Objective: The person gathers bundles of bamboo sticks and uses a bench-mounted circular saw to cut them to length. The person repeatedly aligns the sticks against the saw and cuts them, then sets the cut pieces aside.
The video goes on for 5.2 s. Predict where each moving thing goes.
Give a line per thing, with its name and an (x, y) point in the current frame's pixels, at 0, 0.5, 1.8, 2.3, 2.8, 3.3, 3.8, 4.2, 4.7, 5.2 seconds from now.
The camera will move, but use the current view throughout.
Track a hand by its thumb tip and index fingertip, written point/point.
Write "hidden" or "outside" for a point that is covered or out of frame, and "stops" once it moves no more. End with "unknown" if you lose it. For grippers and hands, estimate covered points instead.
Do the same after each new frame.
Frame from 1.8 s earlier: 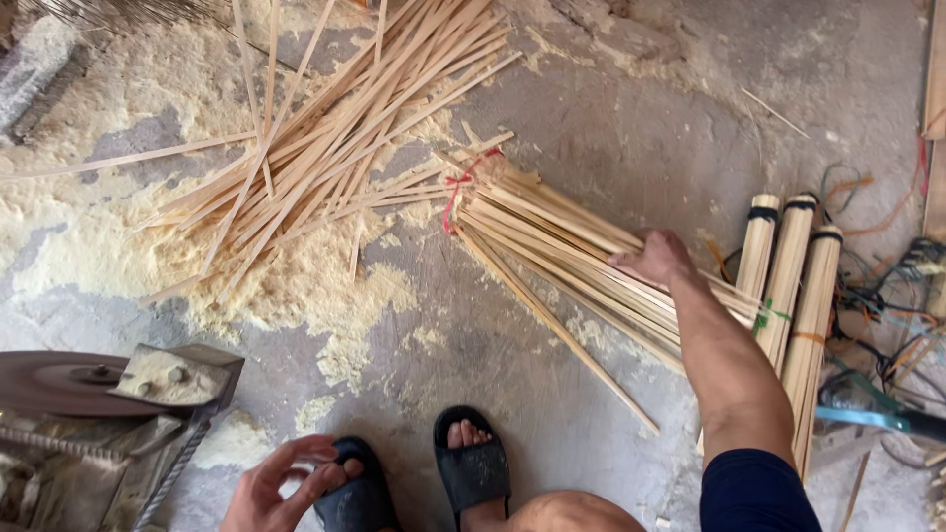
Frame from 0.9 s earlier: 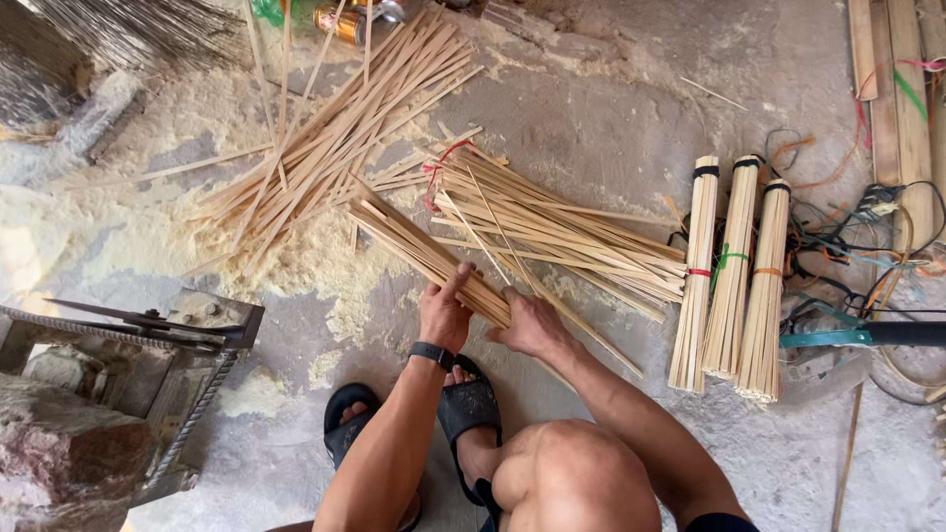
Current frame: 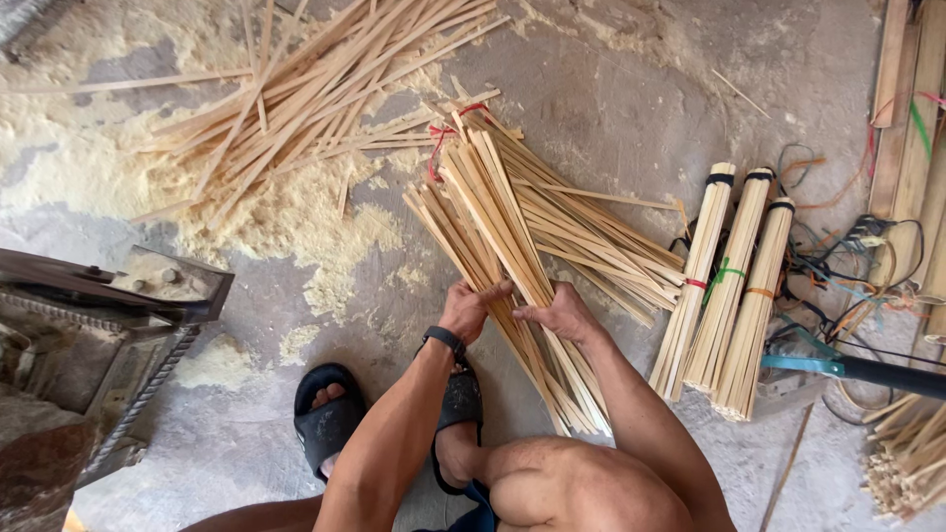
handful of bamboo sticks: (510, 288) (491, 295) outside (510, 263) (561, 292) (340, 357) (359, 405) (345, 406) stops
single bamboo stick: hidden hidden hidden hidden hidden hidden hidden (358, 357) (337, 354) hidden
left hand: (505, 284)/(503, 275) (487, 256)/(490, 259) (251, 524)/(185, 504) (646, 356)/(616, 324) (693, 377)/(650, 278) (270, 327)/(280, 300) (296, 372)/(300, 351) (267, 360)/(276, 341) (262, 353)/(270, 346) (259, 354)/(267, 343)
right hand: (515, 318)/(528, 304) (550, 299)/(554, 294) (549, 348)/(552, 337) (517, 377)/(521, 277) (493, 355)/(527, 269) (420, 391)/(432, 351) (354, 379)/(355, 364) (327, 350)/(319, 340) (260, 336)/(256, 326) (320, 359)/(312, 347)

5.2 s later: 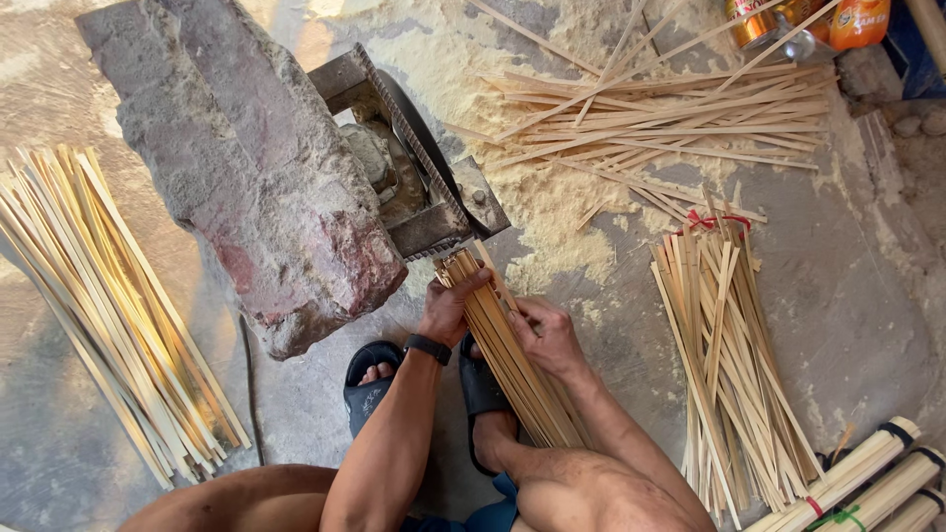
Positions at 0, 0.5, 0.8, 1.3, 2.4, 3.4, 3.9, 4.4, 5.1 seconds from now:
right hand: (517, 314)/(515, 301) (489, 266)/(490, 254) (521, 298)/(528, 280) (496, 274)/(495, 260) (509, 279)/(506, 268) (510, 286)/(511, 275) (498, 266)/(496, 258) (506, 322)/(514, 301) (512, 290)/(512, 284)

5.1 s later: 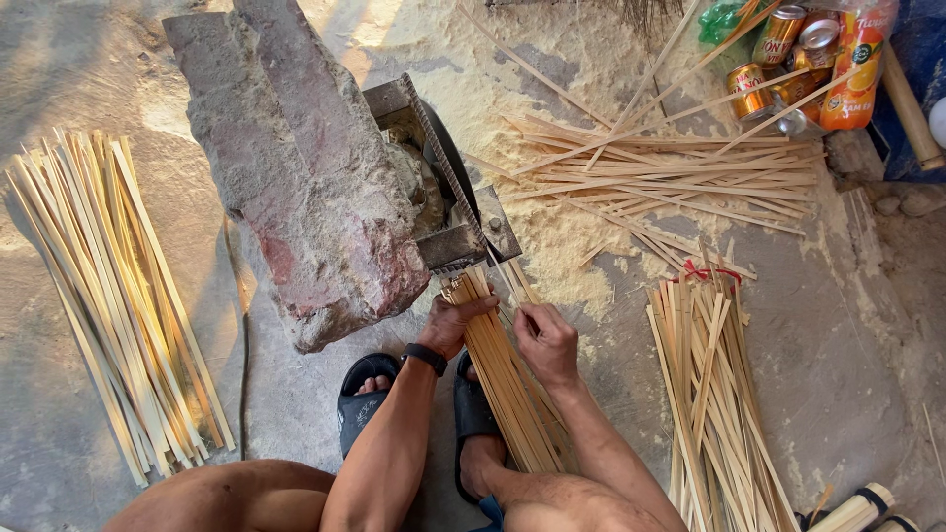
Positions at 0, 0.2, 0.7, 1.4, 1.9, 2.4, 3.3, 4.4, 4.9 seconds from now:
left hand: (491, 300)/(491, 294) (492, 300)/(489, 295) (489, 302)/(492, 298) (484, 307)/(487, 297) (463, 307)/(464, 296) (487, 289)/(488, 289) (492, 289)/(490, 287) (496, 295)/(495, 292) (490, 308)/(490, 304)
right hand: (519, 311)/(519, 306) (505, 288)/(505, 285) (508, 334)/(512, 323) (526, 329)/(523, 318) (555, 314)/(551, 304) (524, 300)/(523, 288) (532, 314)/(536, 301) (522, 328)/(521, 311) (501, 288)/(497, 278)

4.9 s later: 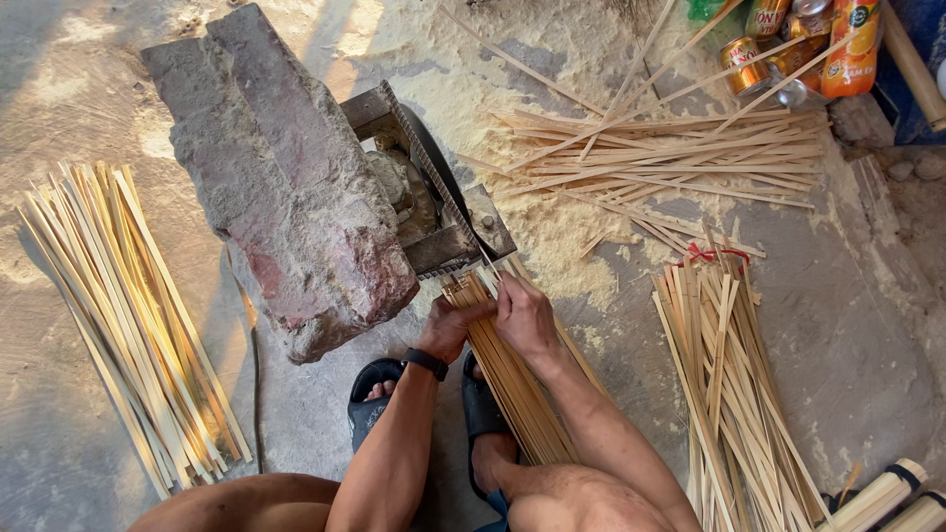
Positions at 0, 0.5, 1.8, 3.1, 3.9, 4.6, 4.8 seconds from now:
left hand: (492, 308)/(492, 303) (493, 302)/(494, 296) (496, 301)/(492, 297) (493, 305)/(492, 295) (490, 298)/(488, 297) (491, 291)/(488, 285) (492, 294)/(490, 283)
right hand: (502, 286)/(498, 276) (508, 338)/(512, 327) (516, 331)/(515, 324) (506, 290)/(506, 279) (525, 316)/(522, 302) (524, 330)/(528, 311) (518, 315)/(515, 305)

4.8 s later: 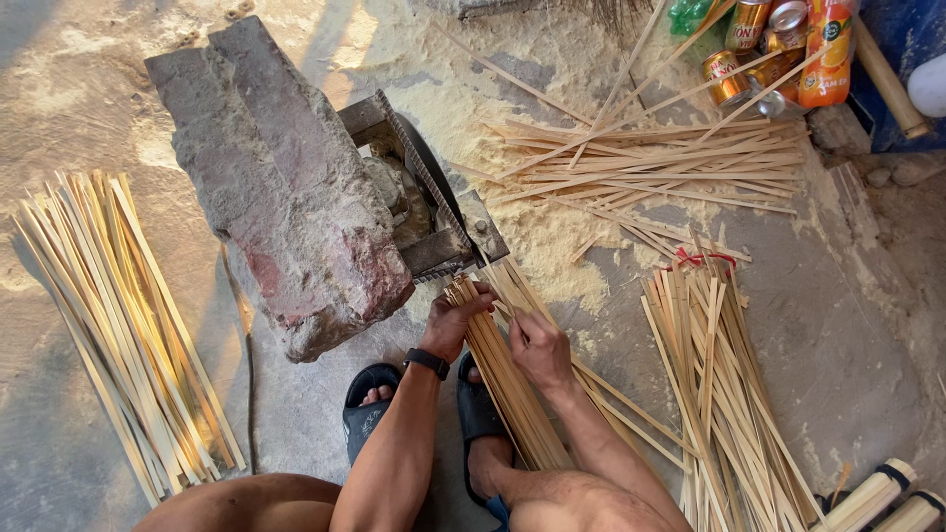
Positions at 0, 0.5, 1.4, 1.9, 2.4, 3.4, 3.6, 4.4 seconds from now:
right hand: (514, 320)/(511, 311) (516, 311)/(515, 303) (508, 299)/(507, 289) (512, 320)/(512, 309) (502, 292)/(502, 282) (517, 319)/(524, 304) (508, 330)/(506, 318) (508, 334)/(515, 316)

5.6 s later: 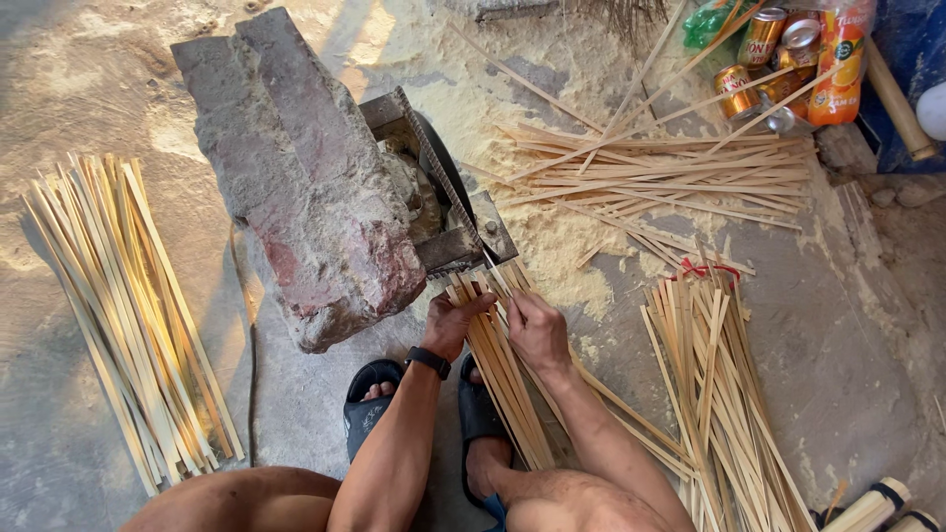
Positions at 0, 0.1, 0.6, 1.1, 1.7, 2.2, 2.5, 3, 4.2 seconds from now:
right hand: (513, 300)/(512, 290) (505, 289)/(504, 280) (520, 336)/(523, 322) (504, 287)/(502, 279) (516, 310)/(514, 300) (520, 323)/(527, 304) (525, 329)/(524, 313) (508, 297)/(501, 285) (524, 324)/(525, 306)

